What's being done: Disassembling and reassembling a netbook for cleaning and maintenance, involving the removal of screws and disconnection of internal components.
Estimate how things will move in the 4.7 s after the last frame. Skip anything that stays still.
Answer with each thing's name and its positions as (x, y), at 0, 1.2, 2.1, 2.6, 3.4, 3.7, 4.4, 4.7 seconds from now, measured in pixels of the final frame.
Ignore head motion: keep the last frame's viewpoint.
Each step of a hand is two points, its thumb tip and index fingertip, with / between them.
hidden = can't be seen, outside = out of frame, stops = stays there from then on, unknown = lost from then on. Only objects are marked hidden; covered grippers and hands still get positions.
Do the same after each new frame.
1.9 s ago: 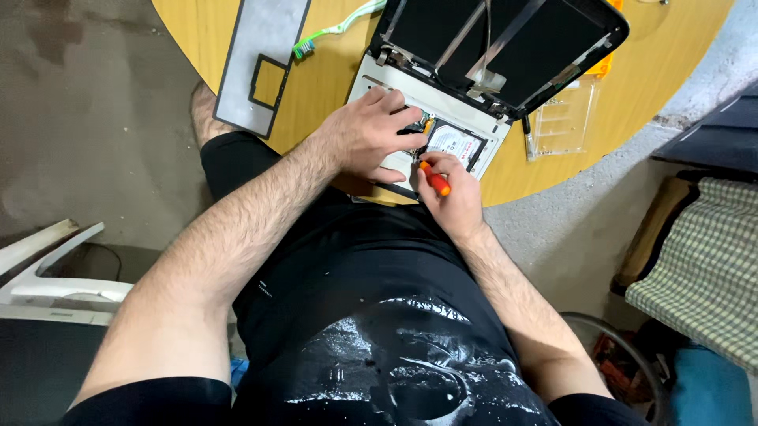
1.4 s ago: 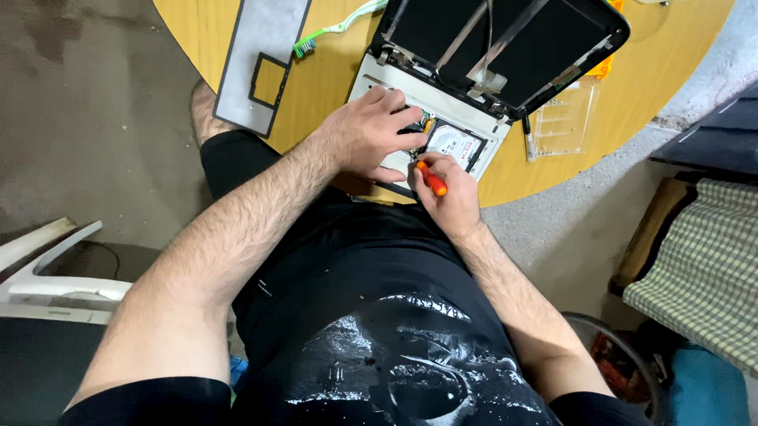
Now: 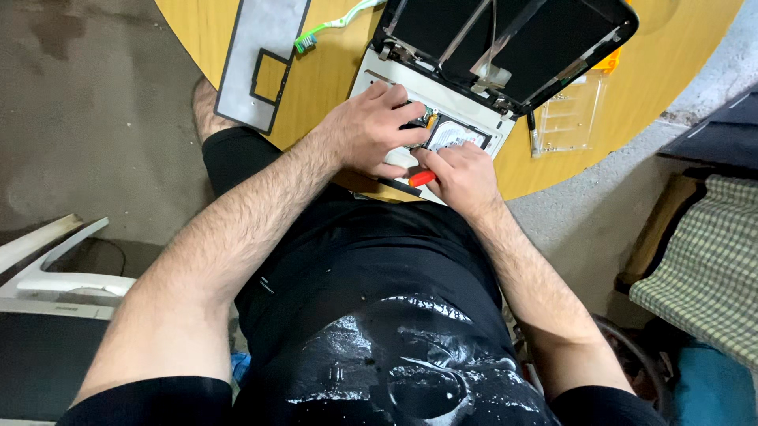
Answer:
orange-red handled screwdriver: (424, 178) (427, 161) (417, 169) (419, 175) (424, 173) stops
left hand: (404, 165)/(421, 137) (424, 136)/(424, 133) (416, 135)/(416, 125) (412, 135)/(406, 137) (403, 169)/(406, 148) stops
right hand: (417, 166)/(423, 163) (423, 159)/(425, 152) (418, 152)/(422, 152) (418, 147)/(418, 148) (426, 147)/(426, 151) (425, 144)/(427, 147) (425, 147)/(428, 147) (419, 149)/(425, 146)

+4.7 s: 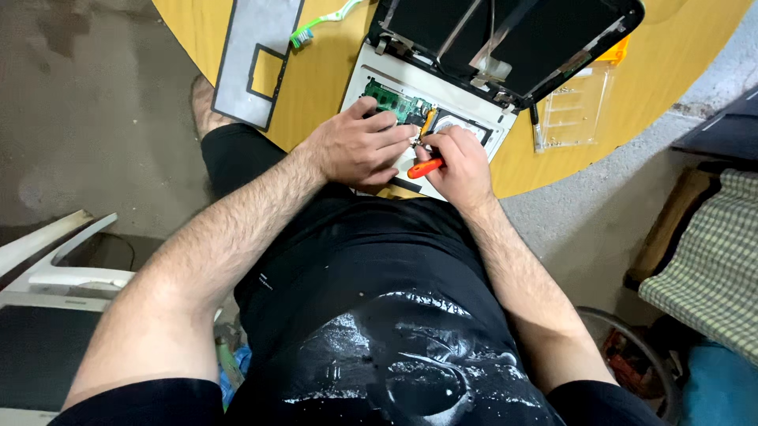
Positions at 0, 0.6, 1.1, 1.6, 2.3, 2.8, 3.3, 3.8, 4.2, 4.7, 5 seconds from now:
orange-red handled screwdriver: (426, 168) (429, 168) (432, 160) (464, 155) (430, 157) (442, 159) (425, 147) (467, 150) (457, 152) (451, 152) (460, 151)
left hand: (400, 166)/(408, 140) (395, 164)/(409, 138) (394, 162)/(410, 136) (402, 159)/(413, 136) (390, 143)/(404, 121) (391, 136)/(388, 140) (391, 136)/(390, 138) (389, 140)/(407, 128) stops
right hand: (418, 145)/(424, 142) (425, 145)/(424, 141) (424, 145)/(425, 134) (448, 143)/(440, 146) (422, 142)/(417, 130) (431, 150)/(422, 135) (422, 136)/(421, 130) (446, 137)/(440, 152) (435, 142)/(445, 136) (428, 141)/(438, 135) (434, 136)/(438, 138)

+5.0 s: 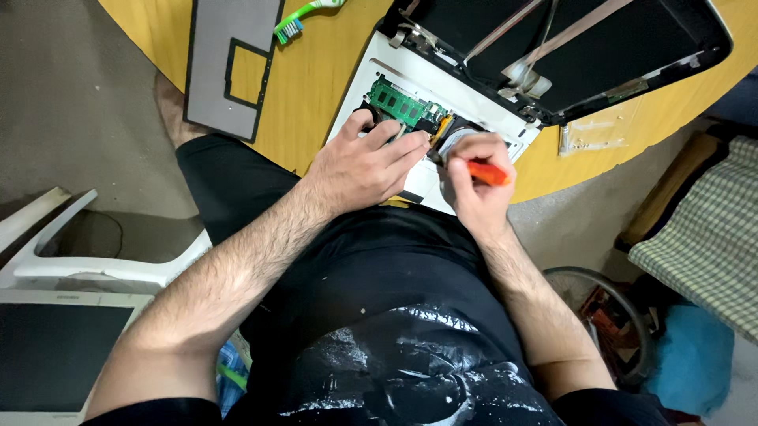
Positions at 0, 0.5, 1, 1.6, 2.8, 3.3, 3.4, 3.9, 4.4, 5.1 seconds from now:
orange-red handled screwdriver: (483, 173) (441, 166) (437, 159) (444, 173) (427, 176) (428, 178) (428, 178) (441, 179) (483, 159) (481, 161)
left hand: (404, 159)/(421, 144) (406, 161)/(418, 146) (407, 149)/(419, 144) (416, 137)/(424, 145) (422, 147)/(428, 138) (420, 149)/(420, 146) (418, 146)/(421, 144) stops
right hand: (453, 154)/(458, 155) (433, 155)/(430, 140) (428, 155)/(429, 146) (435, 166)/(436, 159) (429, 172)/(424, 151) (429, 174)/(424, 151) (429, 175)/(424, 151) (435, 179)/(430, 161) (472, 155)/(450, 145) (454, 148)/(464, 147)

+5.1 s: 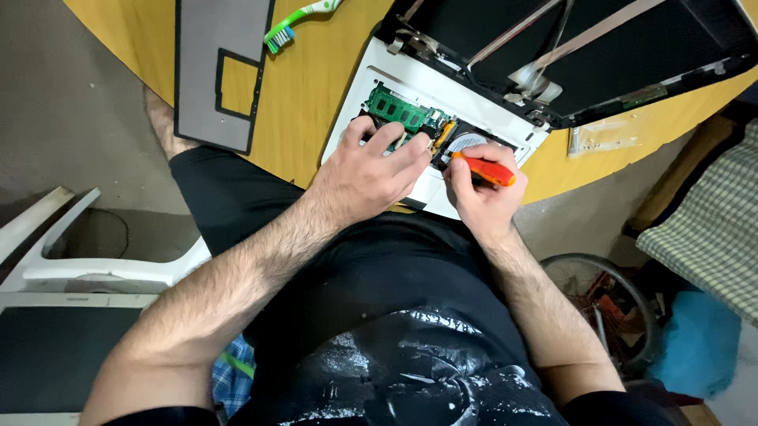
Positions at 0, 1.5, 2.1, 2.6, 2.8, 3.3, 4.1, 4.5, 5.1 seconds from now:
orange-red handled screwdriver: (484, 169) (479, 177) (479, 183) (479, 180) (477, 179) (499, 174) (525, 174) (528, 172) (458, 178)
right hand: (456, 156)/(467, 154) (456, 160)/(465, 160) (450, 167)/(461, 167) (452, 164)/(460, 164) (453, 163)/(460, 161) (466, 166)/(471, 162) (502, 177)/(509, 198) (511, 173)/(519, 191) (432, 175)/(433, 163)

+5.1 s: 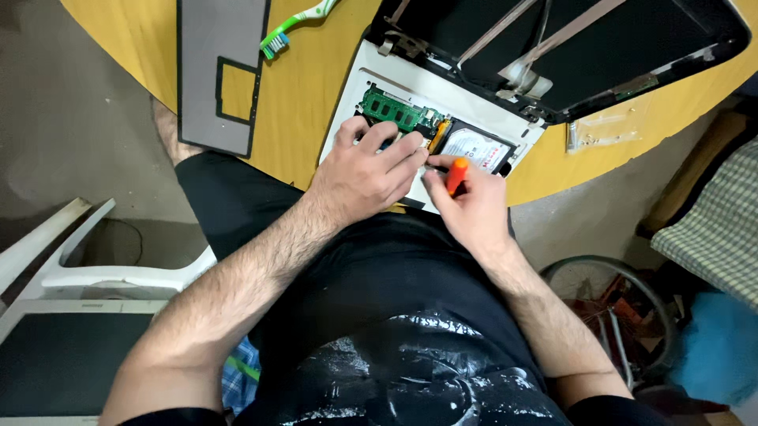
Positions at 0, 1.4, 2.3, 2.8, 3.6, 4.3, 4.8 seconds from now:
orange-red handled screwdriver: (456, 176) (439, 148) (450, 147) (447, 149) (449, 145) (492, 162) (521, 194)
left hand: (418, 161)/(419, 154) (416, 146)/(412, 150) (425, 133)/(412, 145) (418, 149)/(417, 151) (422, 147)/(421, 143) (422, 144)/(428, 148) (420, 164)/(425, 161)
right hand: (430, 174)/(431, 162) (429, 157)/(443, 165) (434, 152)/(441, 159) (434, 152)/(446, 164) (433, 152)/(445, 159) (465, 161)/(462, 161) (504, 190)/(494, 187)

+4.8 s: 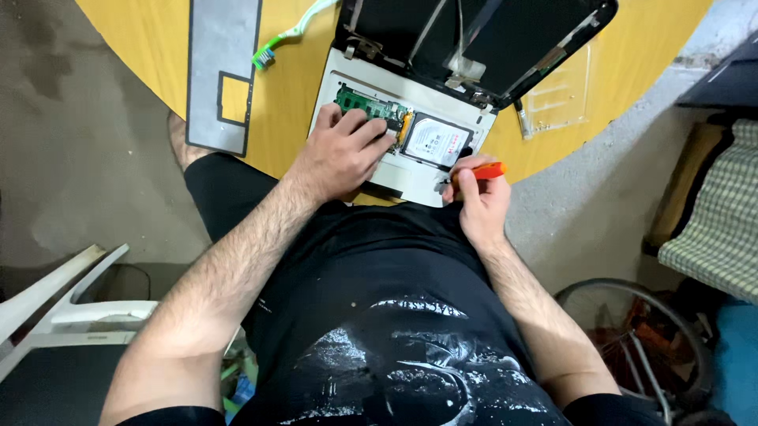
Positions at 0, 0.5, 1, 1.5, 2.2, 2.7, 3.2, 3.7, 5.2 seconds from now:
orange-red handled screwdriver: (482, 173) (473, 169) (470, 166) (469, 165) (415, 152) (416, 145) (405, 176) (409, 189) (406, 174)
left hand: (383, 142)/(388, 141) (379, 155)/(386, 150) (376, 159)/(389, 146) (379, 162)/(389, 142) (377, 166)/(387, 133) (376, 164)/(381, 132) (381, 168)/(379, 157) (379, 168)/(382, 156) (385, 169)/(385, 148)
right hand: (466, 170)/(458, 171) (457, 167)/(456, 160) (454, 167)/(453, 160) (453, 165)/(452, 158) (405, 154)/(409, 147) (406, 152)/(420, 154) (407, 170)/(405, 160) (410, 179)/(406, 162) (402, 168)/(396, 155)

